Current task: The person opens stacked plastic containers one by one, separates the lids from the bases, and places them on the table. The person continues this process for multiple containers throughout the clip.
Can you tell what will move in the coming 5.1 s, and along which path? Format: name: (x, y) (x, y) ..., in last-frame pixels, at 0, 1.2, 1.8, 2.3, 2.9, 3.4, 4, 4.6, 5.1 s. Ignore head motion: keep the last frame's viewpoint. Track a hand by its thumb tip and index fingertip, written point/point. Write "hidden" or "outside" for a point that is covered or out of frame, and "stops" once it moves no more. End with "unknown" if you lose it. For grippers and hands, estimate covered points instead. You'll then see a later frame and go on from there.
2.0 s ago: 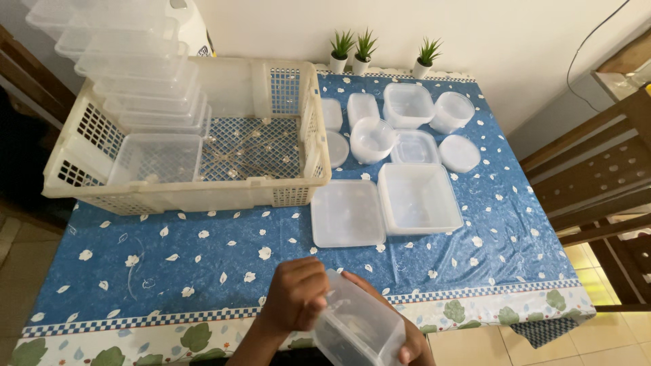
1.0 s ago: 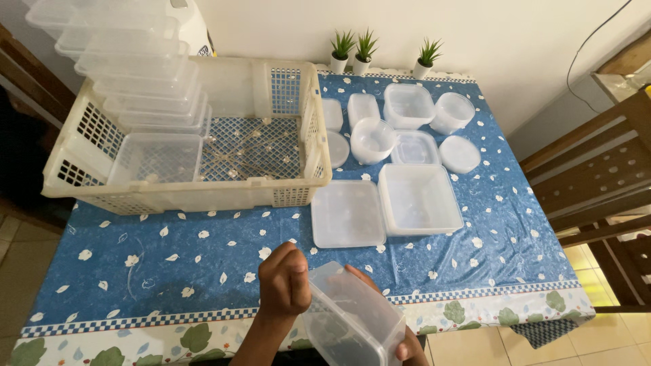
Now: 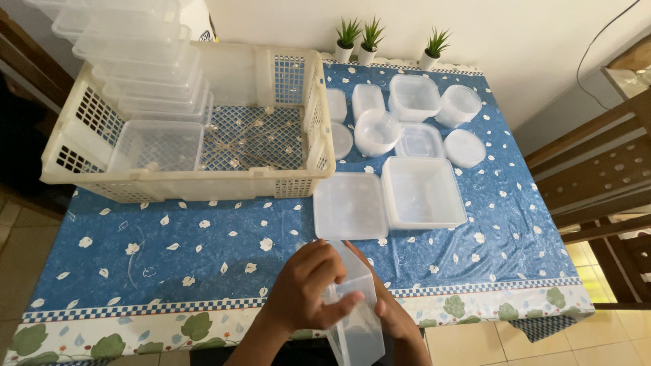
clear square container base: (358, 303) (359, 299) (378, 289) (386, 289) (388, 287) (389, 286) (372, 291) (360, 308) (361, 309)
clear square lid: (337, 320) (332, 302) (354, 293) (366, 291) (369, 290) (374, 291) (341, 300) (336, 319) (336, 319)
left hand: (358, 295)/(331, 287) (323, 264)/(326, 238) (310, 240)/(321, 271) (315, 244)/(333, 273) (310, 243)/(324, 276) (306, 240)/(322, 271) (303, 242)/(322, 247) (302, 237)/(300, 266) (291, 231)/(299, 265)
right hand: (382, 304)/(351, 246) (377, 324)/(386, 243) (404, 333)/(391, 239) (412, 335)/(391, 243) (409, 335)/(391, 246) (399, 293)/(398, 248) (388, 351)/(389, 249) (398, 348)/(346, 263) (400, 353)/(354, 271)

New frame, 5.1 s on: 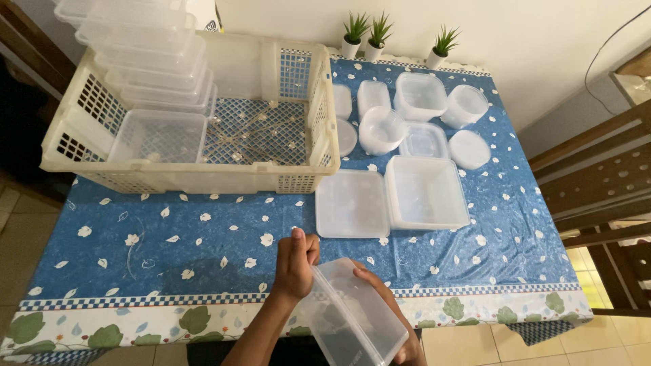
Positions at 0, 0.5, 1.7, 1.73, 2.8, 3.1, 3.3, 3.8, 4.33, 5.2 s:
clear square container base: (364, 310) (379, 296) (439, 193) (439, 193) (431, 191) stops
clear square lid: (338, 319) (308, 316) (267, 311) (266, 312) (284, 311) (309, 298) (333, 268) (353, 210) (350, 203) (356, 203)
left hand: (296, 229)/(303, 264) (239, 227)/(270, 257) (204, 234)/(237, 264) (205, 234)/(238, 264) (218, 230)/(249, 258) (223, 240)/(254, 261) (229, 249)/(259, 254) (257, 248)/(269, 257) (265, 247)/(274, 260) (235, 123)/(221, 131)
right hand: (402, 356)/(357, 271) (435, 325)/(398, 245) (484, 226)/(490, 202) (479, 226)/(491, 202) (377, 308)/(374, 281) (341, 323)/(332, 306) (361, 298)/(352, 284) (351, 250)/(342, 228) (349, 241)/(340, 215) (335, 247)/(342, 222)

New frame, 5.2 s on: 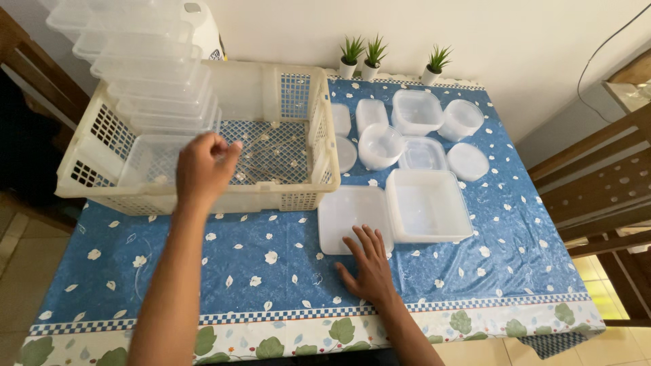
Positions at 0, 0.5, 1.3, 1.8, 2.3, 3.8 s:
clear square container base: (160, 165) (169, 164) (298, 138) (349, 228) (355, 275) (363, 331)
clear square lid: (158, 161) (167, 160) (281, 138) (326, 219) (333, 270) (335, 337)
left hand: (239, 146)/(225, 155) (214, 187)/(201, 173) (279, 127)/(258, 143) (322, 266)/(299, 271) (329, 293)/(312, 300) (304, 257)/(302, 293)
right hand: (339, 264)/(345, 239) (346, 260)/(351, 252) (351, 260)/(356, 258) (340, 301)/(395, 243) (343, 329)/(380, 249) (358, 294)/(341, 304)

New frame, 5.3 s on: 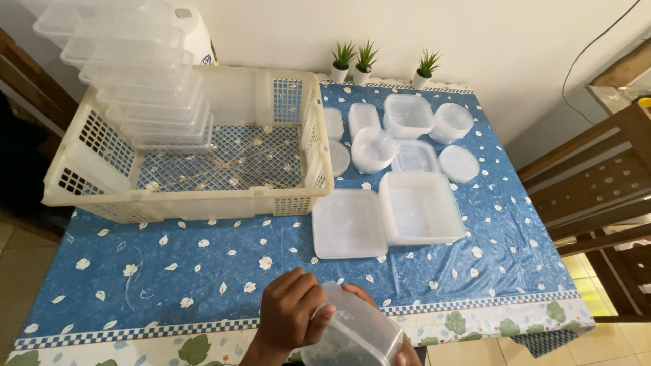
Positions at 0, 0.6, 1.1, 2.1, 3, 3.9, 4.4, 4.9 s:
clear square container base: (360, 330) (357, 314) (352, 310) (388, 303) (395, 318) (464, 209) (427, 204) (426, 206)
clear square lid: (341, 341) (317, 298) (313, 292) (367, 307) (344, 320) (264, 336) (263, 331) (323, 321)
left hand: (331, 303)/(310, 308) (382, 355)/(352, 338) (389, 355)/(352, 342) (313, 252)/(325, 257) (292, 245)/(303, 271) (210, 254)/(233, 283) (215, 251)/(236, 282) (241, 256)/(256, 284)
right hand: (375, 351)/(354, 283) (380, 346)/(348, 275) (376, 335)/(349, 277) (400, 306)/(409, 258) (425, 290)/(400, 271) (474, 248)/(509, 209) (461, 239)/(483, 218) (388, 354)/(365, 309)

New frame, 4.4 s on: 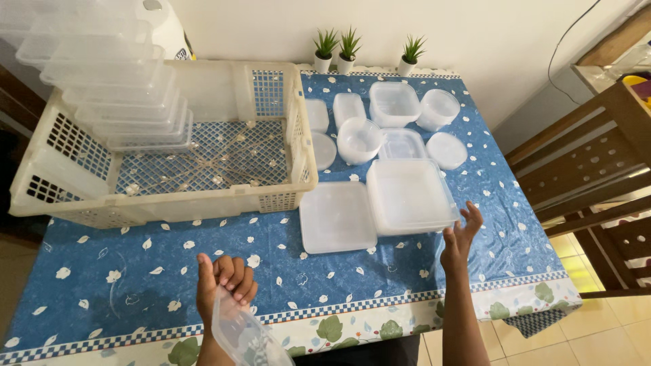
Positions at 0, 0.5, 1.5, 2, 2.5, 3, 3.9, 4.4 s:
clear square container base: (413, 193) (411, 196) (411, 196) (411, 196) (411, 196) (411, 196) (463, 196) (485, 194)
clear square lid: (249, 331) (310, 319) (335, 227) (337, 219) stops
stack of square container bases: (410, 200) (410, 200) (410, 200) (410, 200) (410, 200) (410, 200) (460, 200) (482, 198)
left hand: (195, 254)/(220, 284) (223, 258)/(241, 284) (257, 265)/(266, 267) (258, 264)/(267, 268) (259, 264)/(268, 269) (264, 264)/(269, 271) (268, 263)/(271, 271) (270, 264)/(272, 271)
right hand: (447, 227)/(468, 205) (374, 348)/(351, 304) (351, 263)/(339, 240) (358, 255)/(340, 229) (342, 257)/(340, 227) (331, 249)/(339, 229) (433, 225)/(453, 225) (405, 230)/(431, 213)

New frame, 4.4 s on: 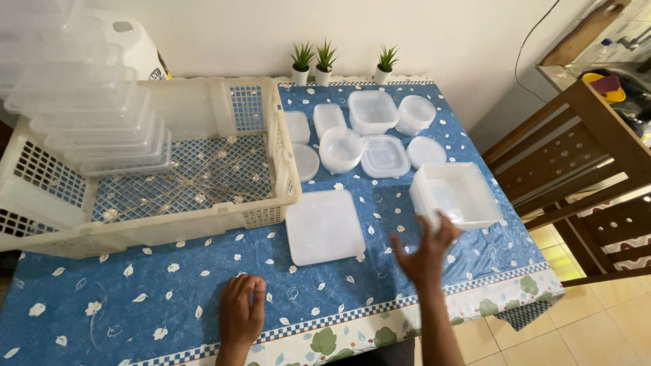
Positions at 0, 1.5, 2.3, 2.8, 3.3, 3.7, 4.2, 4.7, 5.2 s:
clear square lid: (324, 227) (395, 210) stops
stack of square lids: (324, 229) (395, 212) stops
shallow clear rectangular lidded container: (31, 20) (31, 20) (31, 20) (31, 20) outside hidden (346, 285) (334, 332) (338, 341)
left hand: (260, 281)/(263, 288) (262, 283)/(263, 290) (268, 282)/(265, 286) (124, 72)/(95, 67) outside (143, 64)/(115, 72) (340, 308)/(330, 300) (334, 299)/(313, 305) (321, 291)/(314, 302)
right hand: (393, 235)/(417, 216) (370, 242)/(366, 212) (363, 244)/(363, 219) (314, 299)/(319, 266) (314, 299)/(318, 272) (315, 300)/(320, 271) (343, 324)/(368, 251) (341, 327)/(324, 269) (340, 324)/(316, 282)

